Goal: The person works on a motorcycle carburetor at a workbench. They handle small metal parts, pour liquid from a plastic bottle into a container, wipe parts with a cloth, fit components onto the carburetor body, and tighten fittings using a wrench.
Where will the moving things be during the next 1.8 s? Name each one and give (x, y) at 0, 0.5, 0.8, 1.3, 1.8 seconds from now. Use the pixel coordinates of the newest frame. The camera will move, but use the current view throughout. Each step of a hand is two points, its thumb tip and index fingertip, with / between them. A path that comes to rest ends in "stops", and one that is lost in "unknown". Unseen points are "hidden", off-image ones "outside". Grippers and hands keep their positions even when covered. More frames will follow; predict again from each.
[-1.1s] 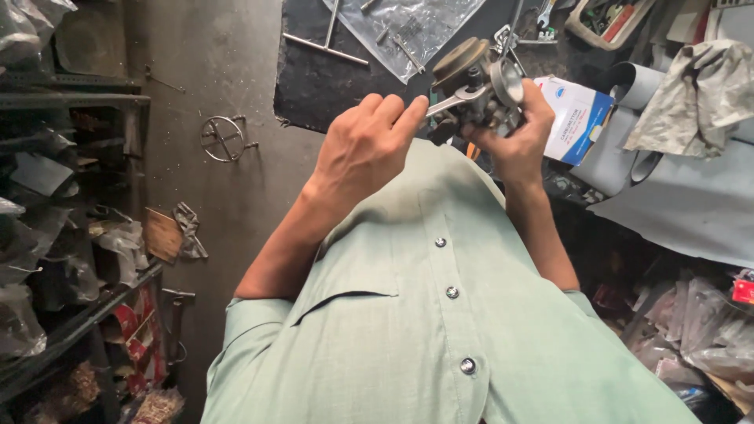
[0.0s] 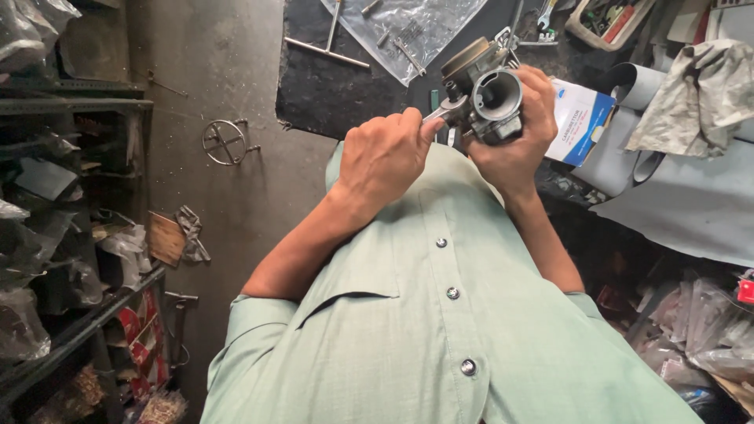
right hand: (464, 118)/(498, 83) (467, 131)/(499, 88) (477, 127)/(508, 75) (465, 107)/(513, 79) (461, 119)/(501, 72)

